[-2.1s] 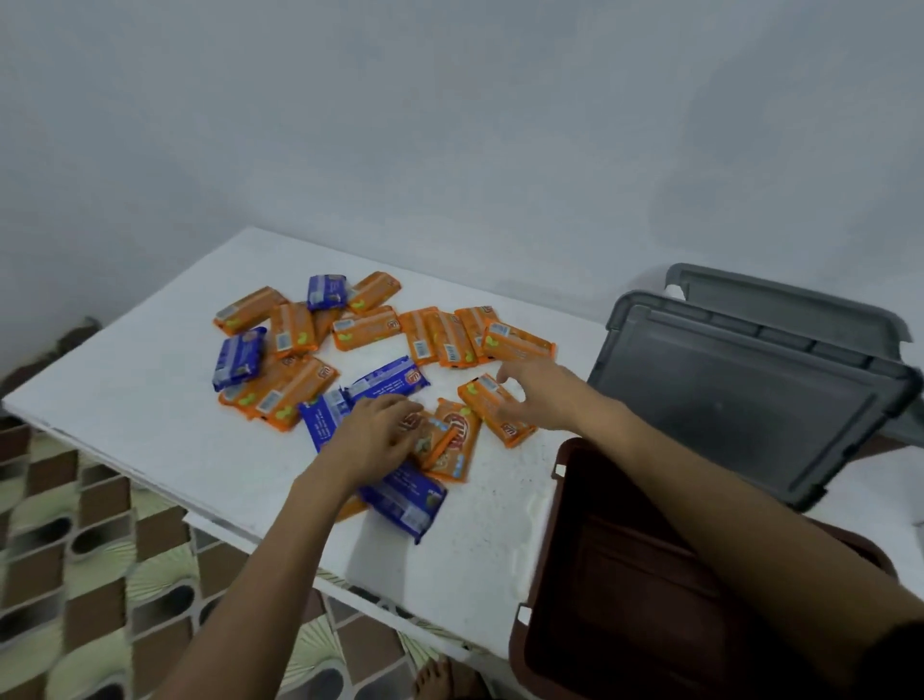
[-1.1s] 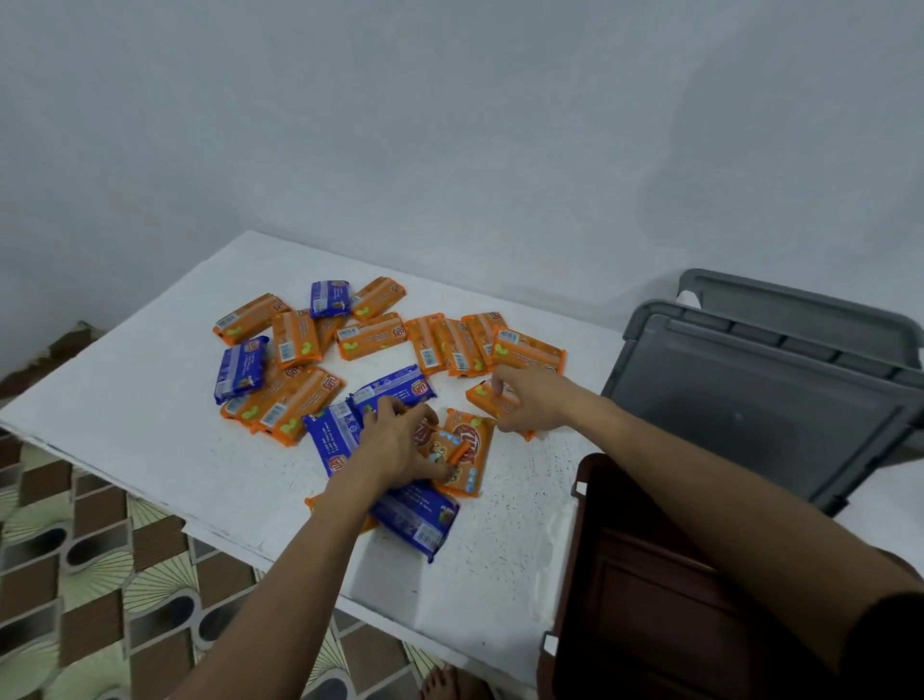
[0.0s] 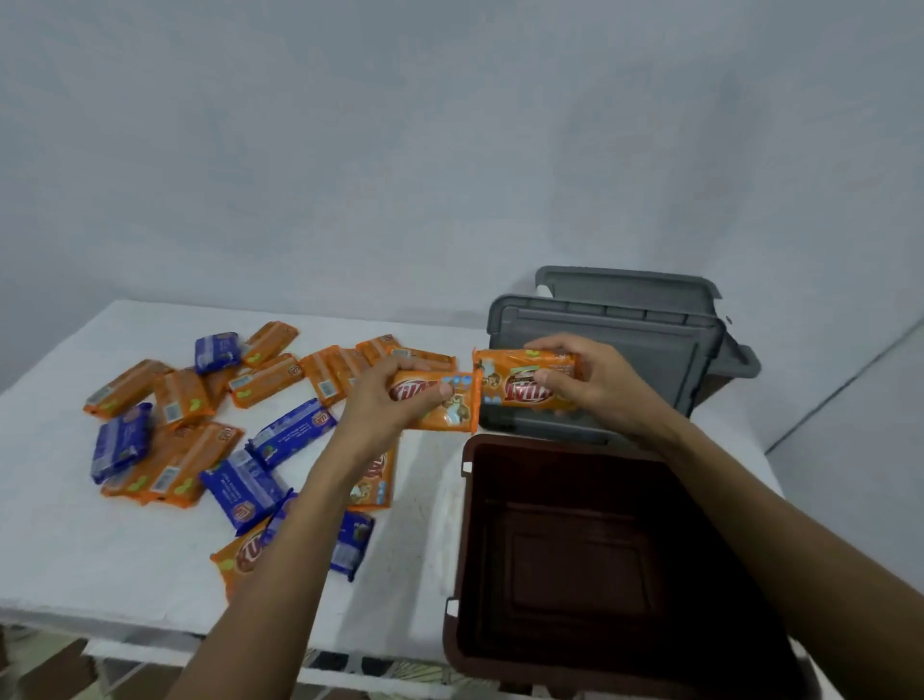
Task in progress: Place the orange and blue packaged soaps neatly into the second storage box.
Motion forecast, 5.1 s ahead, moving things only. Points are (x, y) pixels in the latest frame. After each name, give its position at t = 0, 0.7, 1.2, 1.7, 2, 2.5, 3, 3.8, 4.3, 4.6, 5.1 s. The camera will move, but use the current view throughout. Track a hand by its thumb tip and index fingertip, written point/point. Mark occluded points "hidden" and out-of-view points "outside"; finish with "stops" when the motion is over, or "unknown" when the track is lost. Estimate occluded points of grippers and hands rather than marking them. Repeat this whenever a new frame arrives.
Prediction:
orange packaged soap: (524, 380) (633, 442) (589, 492) (533, 520) (529, 522) stops
orange packaged soap: (432, 400) (526, 424) (520, 423) (517, 424) (516, 425) (517, 425) (546, 432) (618, 517) (614, 528) stops
left hand: (449, 388)/(434, 371) (513, 399)/(503, 390) (508, 397)/(498, 386) (508, 398)/(500, 386) (508, 398)/(500, 386) (512, 399)/(504, 388) (526, 396)/(531, 392) (506, 436)/(513, 426) (504, 440)/(513, 430) stops
right hand: (537, 377)/(529, 355) (631, 438)/(648, 415) (609, 488)/(591, 455) (552, 530)/(534, 495) (549, 539)/(528, 502) (563, 529)/(545, 499) (587, 443)/(580, 389) (646, 514)/(629, 489) (647, 530)/(630, 510) (641, 526)/(622, 512) (638, 516)/(624, 502)

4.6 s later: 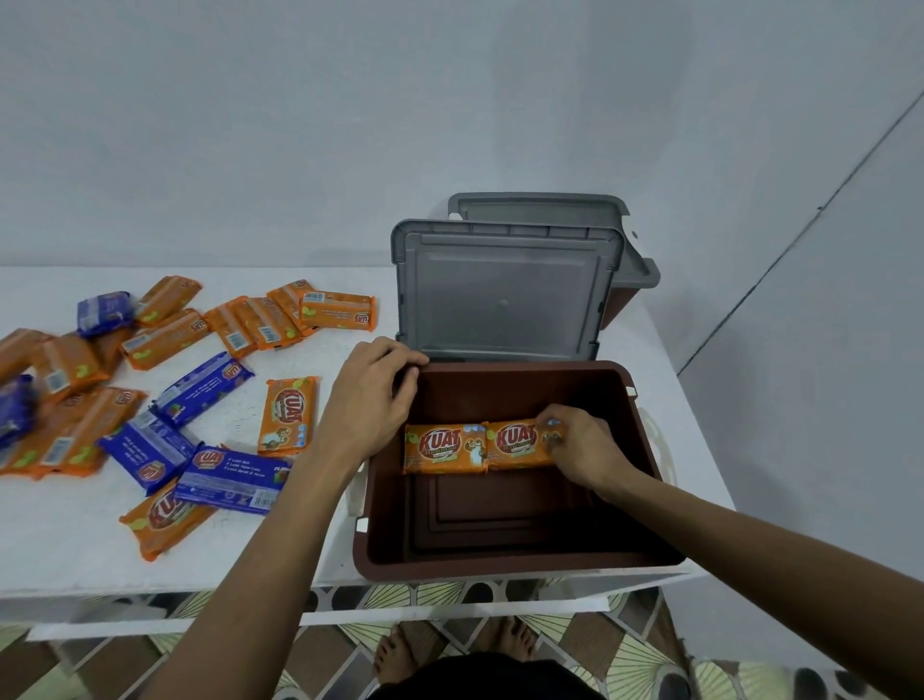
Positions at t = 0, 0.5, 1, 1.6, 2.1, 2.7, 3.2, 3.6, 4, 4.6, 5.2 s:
orange packaged soap: (338, 310) (338, 310) (338, 310) (323, 303) (327, 307) (317, 284) (406, 275) (477, 331) (472, 387) (444, 435) (445, 439)
orange packaged soap: (287, 414) (287, 414) (287, 414) (295, 415) (303, 414) (276, 369) (296, 323) (364, 326) (388, 334) (391, 338) (394, 339)
left hand: (411, 366)/(421, 357) (410, 373)/(420, 355) (351, 374)/(361, 356) (293, 382)/(264, 363) (321, 393)/(279, 372) (285, 349)/(257, 338) (268, 299)/(269, 310) (332, 307)/(333, 305) (360, 315)/(359, 315) stops
right hand: (553, 434)/(536, 424) (548, 425)/(537, 415) (452, 335)/(444, 339) (310, 310)/(317, 293) (327, 324)/(328, 297) (311, 298)/(302, 258) (416, 287)/(401, 242) (497, 321)/(478, 297) (495, 387)/(481, 364) (454, 442)/(439, 408) (458, 448)/(442, 411)

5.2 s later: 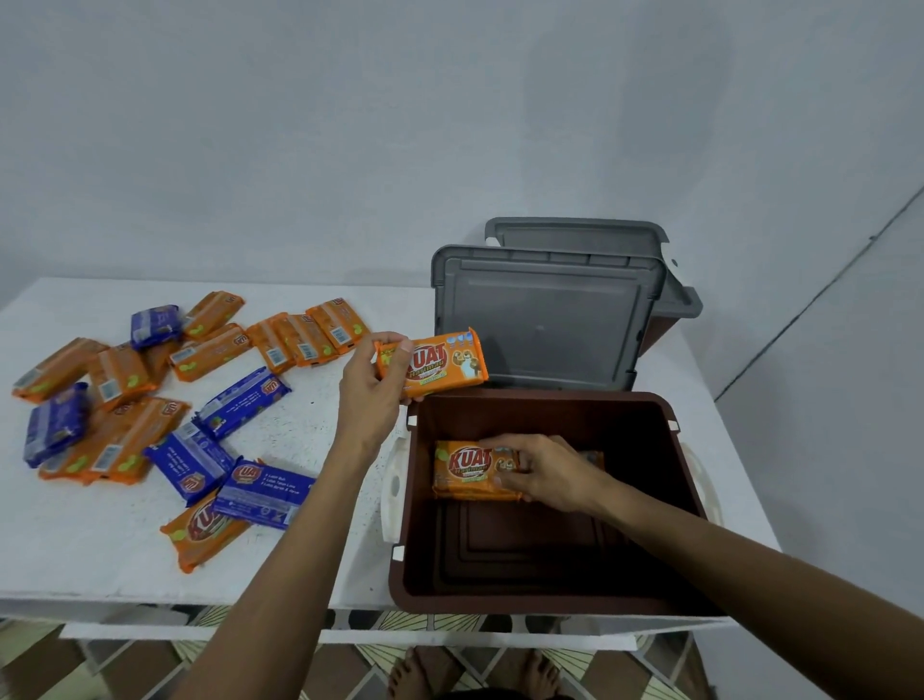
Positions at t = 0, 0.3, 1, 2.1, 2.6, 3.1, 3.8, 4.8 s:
orange packaged soap: (433, 364) (437, 364) (478, 385) (562, 469) stops
left hand: (404, 340)/(401, 337) (407, 338)/(406, 335) (437, 340)/(438, 345) (448, 390)/(460, 384) (447, 392)/(461, 384) (442, 392)/(459, 383) (318, 348)/(319, 343) (304, 327)/(279, 308)
right hand: (492, 475)/(476, 436) (515, 421)/(508, 422) (507, 391)/(500, 355) (585, 462)/(578, 436) (576, 472)/(574, 445) (572, 463)/(576, 445) (387, 310)/(388, 312) (332, 340)/(340, 304)

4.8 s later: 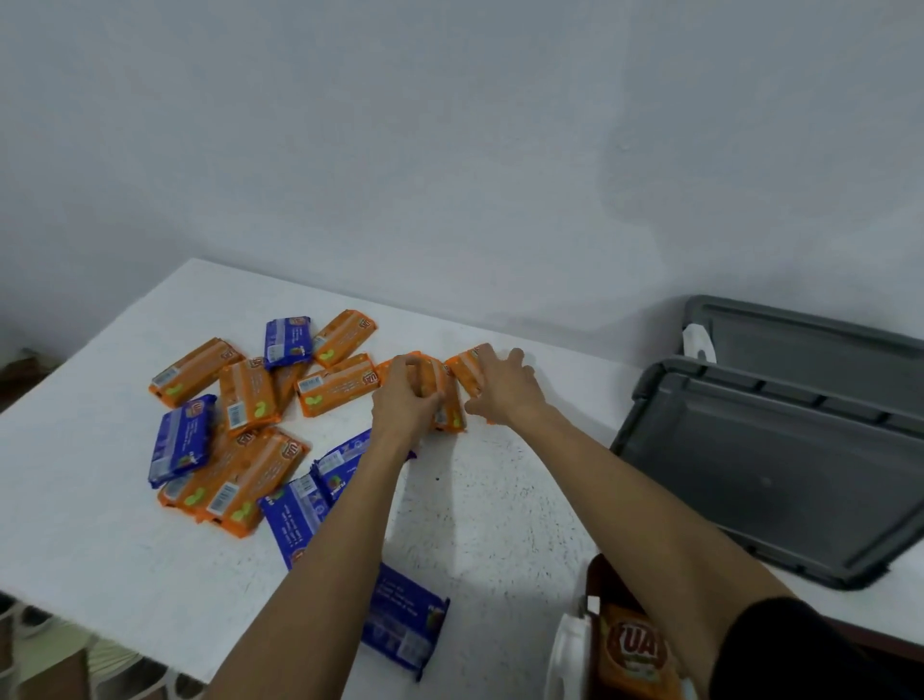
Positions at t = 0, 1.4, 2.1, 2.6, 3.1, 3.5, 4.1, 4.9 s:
orange packaged soap: (474, 374) (735, 537) outside (668, 683) (656, 665) stops
orange packaged soap: (437, 390) (547, 439) (604, 485) (605, 485) (607, 489) (617, 492) (712, 539) (801, 694)
left hand: (445, 389)/(420, 357) (546, 435)/(553, 414) (607, 480)/(609, 443) (608, 481)/(604, 442) (604, 476)/(613, 448) (631, 489)/(629, 442) (686, 507)/(670, 499) (651, 538)/(648, 513)
right hand: (468, 404)/(482, 359) (758, 504)/(700, 497) outside/(744, 672) (695, 699)/(674, 638) (686, 673)/(668, 620) (741, 633)/(717, 611) (777, 617)/(783, 565) outside/(875, 696)

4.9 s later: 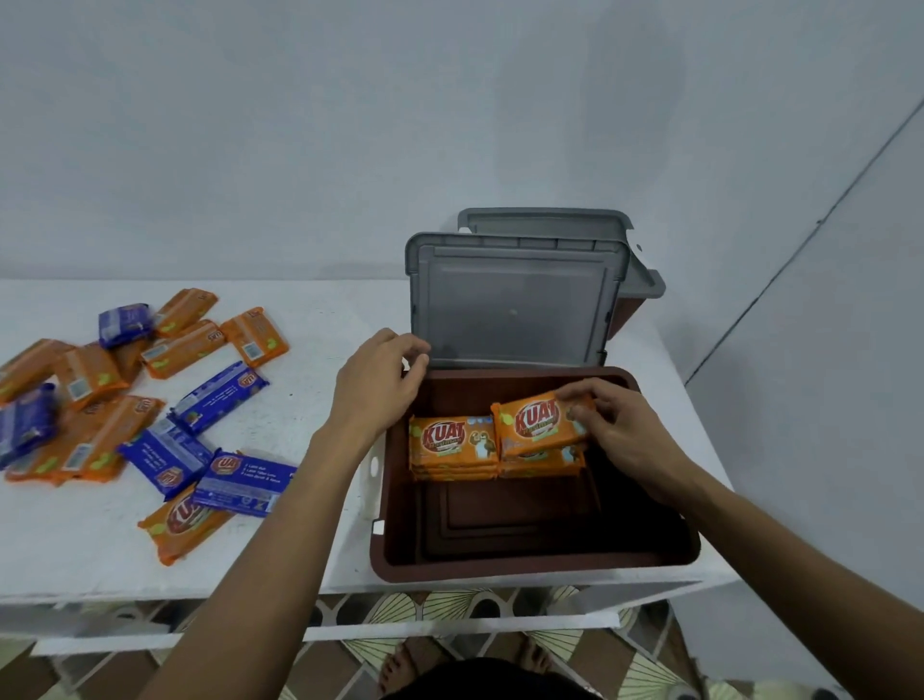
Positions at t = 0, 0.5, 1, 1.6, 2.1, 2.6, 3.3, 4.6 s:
orange packaged soap: (540, 423) (535, 436) (532, 439) (529, 438) (533, 450) stops
orange packaged soap: (254, 338) (254, 338) (254, 338) (254, 338) (254, 338) (254, 338) (237, 325) (263, 300)
orange packaged soap: (113, 437) (113, 437) (113, 437) (113, 437) (113, 437) (113, 437) (124, 419) (153, 323)
left hand: (423, 351)/(426, 342) (438, 367)/(433, 357) (436, 374)/(431, 364) (437, 375)/(432, 364) (389, 368)/(394, 365) (208, 363)/(209, 361) (150, 406)/(118, 403) (189, 336)/(123, 275)
right hand: (575, 402)/(559, 393) (558, 415)/(550, 405) (544, 432)/(546, 412) (541, 434)/(540, 412) (476, 370)/(483, 373) (284, 317)/(292, 315) (229, 353)/(240, 325) (270, 293)/(265, 269)

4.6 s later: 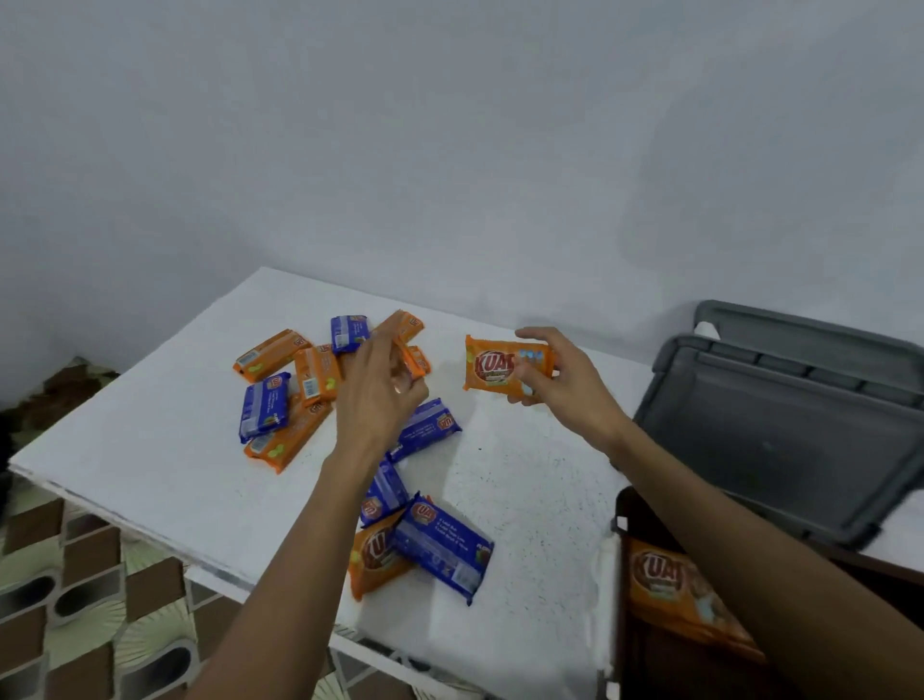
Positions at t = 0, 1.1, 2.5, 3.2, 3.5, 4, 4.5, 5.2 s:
orange packaged soap: (508, 367) (709, 572) (660, 571) stops
orange packaged soap: (404, 361) (678, 451) (723, 474) (852, 596) (866, 644) (811, 627) (806, 627) (824, 645)
left hand: (427, 380)/(396, 313) (652, 460)/(642, 409) (682, 479)/(682, 423) (683, 495)/(697, 478) (685, 509)/(694, 499) (679, 510)/(692, 500) (679, 508)/(692, 499) (567, 474)/(578, 464)
right hand: (518, 362)/(517, 336) (758, 587)/(731, 542) (802, 500)/(794, 466) (890, 585)/(862, 542) (898, 633)/(875, 590) (841, 616)/(836, 597) (827, 618)/(820, 598) (688, 476)/(679, 470)

